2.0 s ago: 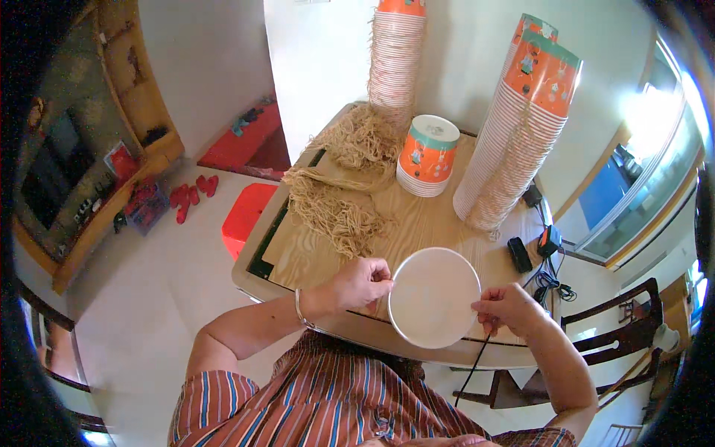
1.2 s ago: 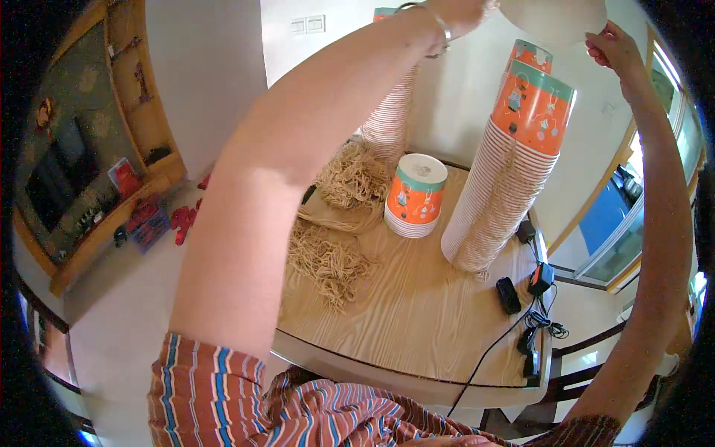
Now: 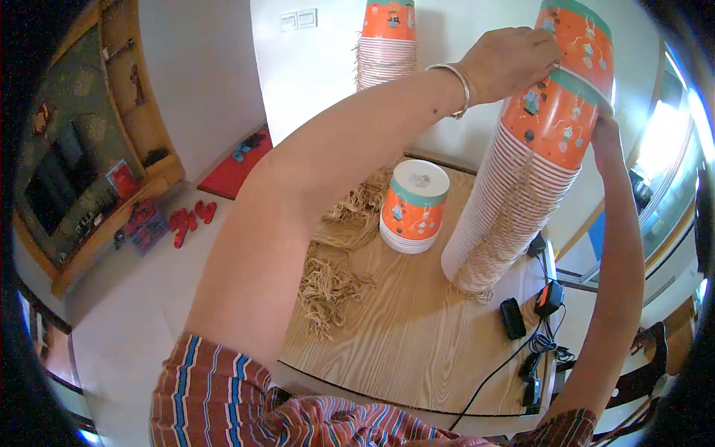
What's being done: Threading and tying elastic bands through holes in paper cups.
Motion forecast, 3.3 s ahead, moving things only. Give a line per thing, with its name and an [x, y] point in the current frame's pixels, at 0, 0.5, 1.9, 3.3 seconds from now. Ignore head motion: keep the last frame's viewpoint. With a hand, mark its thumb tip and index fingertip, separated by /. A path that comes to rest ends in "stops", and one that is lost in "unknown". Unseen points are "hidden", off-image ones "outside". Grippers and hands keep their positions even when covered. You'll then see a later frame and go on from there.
orange paper cup with teal band: [577, 50] [575, 65] [557, 104] [554, 103]
left hand: [551, 71]/[552, 59] [539, 83]/[543, 71] [517, 145]/[530, 138] [503, 154]/[521, 145]
right hand: [590, 111]/[583, 100] [585, 122]/[578, 115] [580, 137]/[569, 131] [573, 145]/[567, 134]

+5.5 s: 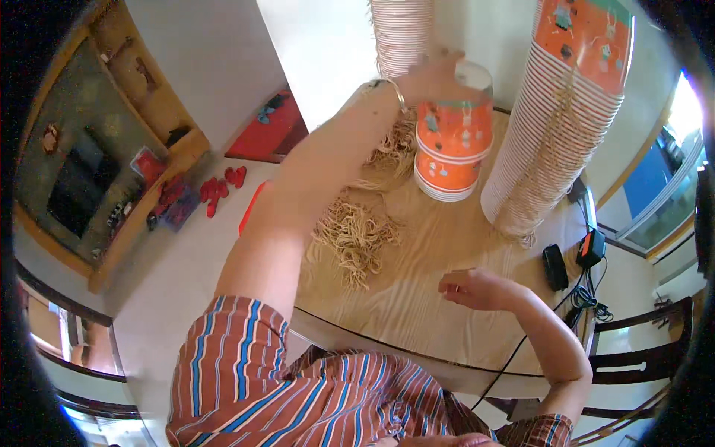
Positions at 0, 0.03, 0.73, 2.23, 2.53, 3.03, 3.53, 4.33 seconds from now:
orange paper cup with teal band: [455, 114] [453, 108] [440, 53] [463, 277] [452, 278] [416, 294] stops
left hand: [477, 102]/[452, 55] [481, 99]/[452, 51] [451, 24]/outside [295, 261]/[300, 256] [312, 275]/[313, 270] [330, 241]/[332, 236] [335, 231]/[340, 218] [295, 256]/[302, 252]
right hand: [445, 299]/[441, 293] [445, 300]/[441, 294] [429, 237]/[428, 245] [533, 247]/[534, 252] [520, 255]/[522, 262] [522, 271]/[525, 270] [377, 355]/[380, 352] [347, 331]/[347, 328]

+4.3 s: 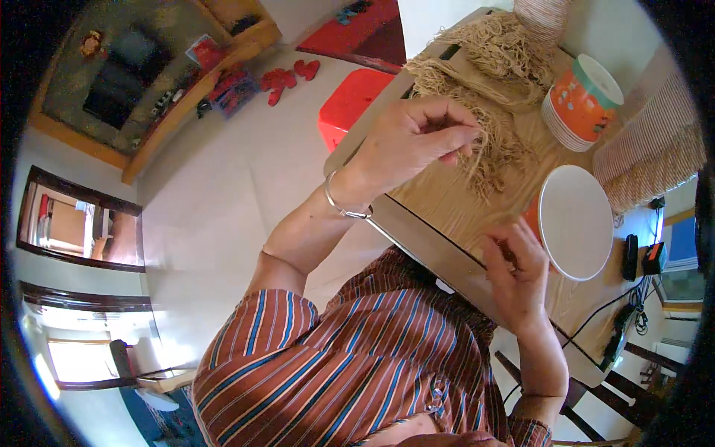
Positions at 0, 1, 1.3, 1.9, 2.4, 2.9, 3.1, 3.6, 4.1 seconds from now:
tan elastic band: [478, 151] [515, 235] [447, 274] [449, 279] [449, 279] [449, 277] [453, 279] [580, 233] [577, 227]
left hand: [468, 132]/[473, 131] [491, 259]/[497, 250] [504, 231]/[510, 222] [559, 227]/[529, 210] [554, 216]/[538, 214] [538, 226]/[535, 220] [529, 233]/[528, 228] [541, 208]/[542, 206] [566, 224]/[566, 213]
right hand: [486, 243]/[488, 239] [568, 197]/[549, 193] [570, 207]/[553, 204] [538, 234]/[535, 218] [548, 230]/[554, 225] [551, 233]/[546, 241] [548, 244]/[539, 255] [620, 269]/[610, 282] [570, 244]/[591, 200]

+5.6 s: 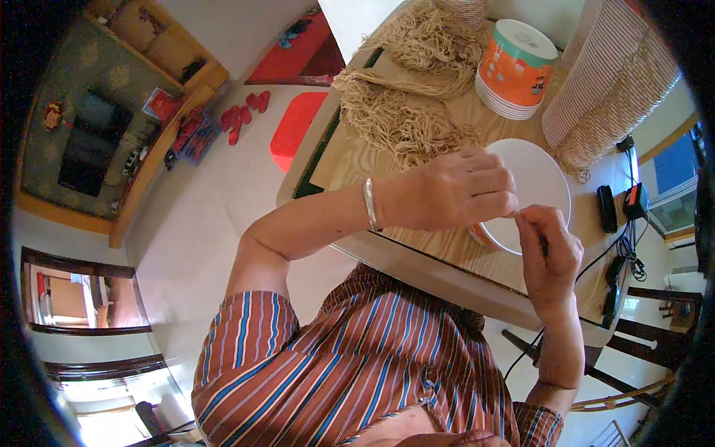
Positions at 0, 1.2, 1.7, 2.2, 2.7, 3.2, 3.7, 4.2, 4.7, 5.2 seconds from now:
orange paper cup with teal band: [522, 194] [522, 194] [522, 194] [526, 215] [528, 227] stops
tan elastic band: [514, 216] [511, 204] [508, 195] [500, 217] [492, 220] [490, 217] [489, 212] [484, 205] stops
left hand: [496, 216]/[506, 205] [497, 201]/[500, 195] [495, 190]/[500, 179] [481, 189]/[488, 164] [474, 195]/[486, 177] [472, 196]/[483, 182] [471, 201]/[479, 188] [474, 201]/[478, 191] [470, 200]/[474, 194] [476, 209]/[478, 196]
right hand: [522, 221]/[525, 217] [520, 211]/[520, 205] [514, 207]/[512, 214] [509, 204]/[509, 211] [499, 211]/[498, 218] [497, 207]/[495, 214] [496, 204]/[491, 210] stops

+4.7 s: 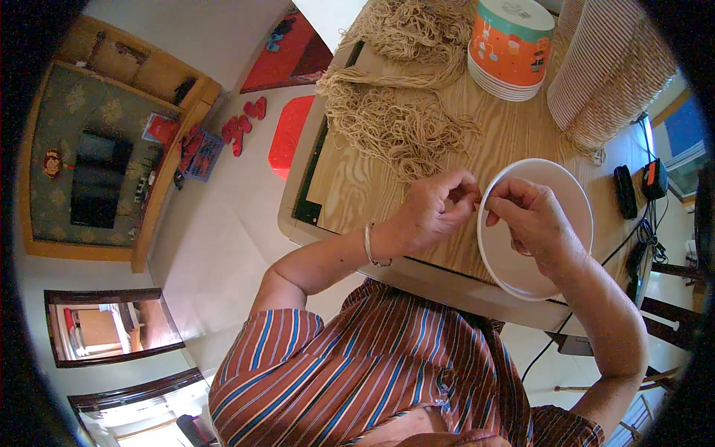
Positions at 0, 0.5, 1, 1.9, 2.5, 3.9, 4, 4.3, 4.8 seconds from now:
orange paper cup with teal band: [534, 229] [534, 234] [519, 237] [500, 249] [494, 252] [503, 244] stops
tan elastic band: [481, 207] [482, 203] [483, 199] hidden hidden [496, 201] [497, 199] [498, 199] [502, 202]
left hand: [471, 201]/[474, 194] [476, 212]/[477, 198] [478, 212]/[484, 188] [480, 246]/[484, 220] [475, 246]/[476, 227] [483, 193]/[487, 191] [487, 192]/[490, 190] [503, 190]/[502, 183] [517, 201]/[516, 193]
right hand: [492, 204]/[487, 209] [492, 205]/[487, 211] [495, 203]/[493, 211] [503, 225]/[500, 227] [497, 229]/[497, 235] [483, 235]/[483, 238] [483, 235]/[484, 235] [489, 234]/[490, 227] [501, 234]/[491, 205]

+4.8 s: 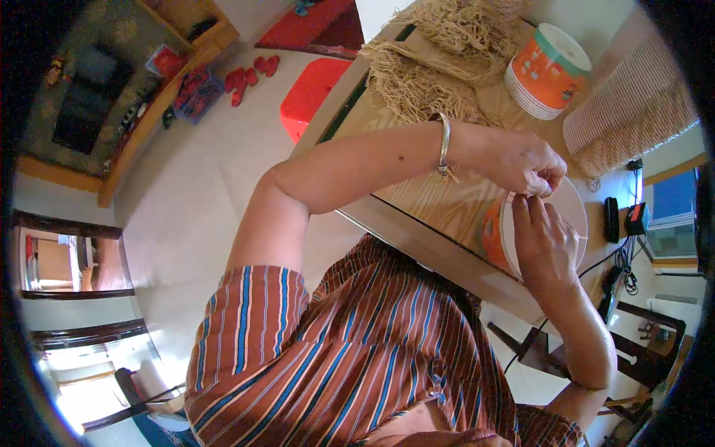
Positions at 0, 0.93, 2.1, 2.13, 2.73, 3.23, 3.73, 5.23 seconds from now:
orange paper cup with teal band: [533, 228] [547, 221] stops
tan elastic band: [532, 197] hidden [506, 210] [506, 210] [508, 212] [506, 217] [510, 215] [515, 209]
left hand: [548, 197]/[545, 192] [507, 238]/[522, 235] [507, 220]/[514, 206] [508, 221]/[514, 206] [500, 214]/[497, 212] [493, 217]/[492, 219] [496, 219]/[496, 214] [508, 211]/[514, 201]
right hand: [522, 225]/[521, 197] [530, 200]/[524, 216] [525, 208]/[521, 219] [524, 208]/[521, 219] [523, 208]/[521, 220] [524, 209]/[523, 222] [522, 214]/[525, 216] [523, 218]/[521, 208]

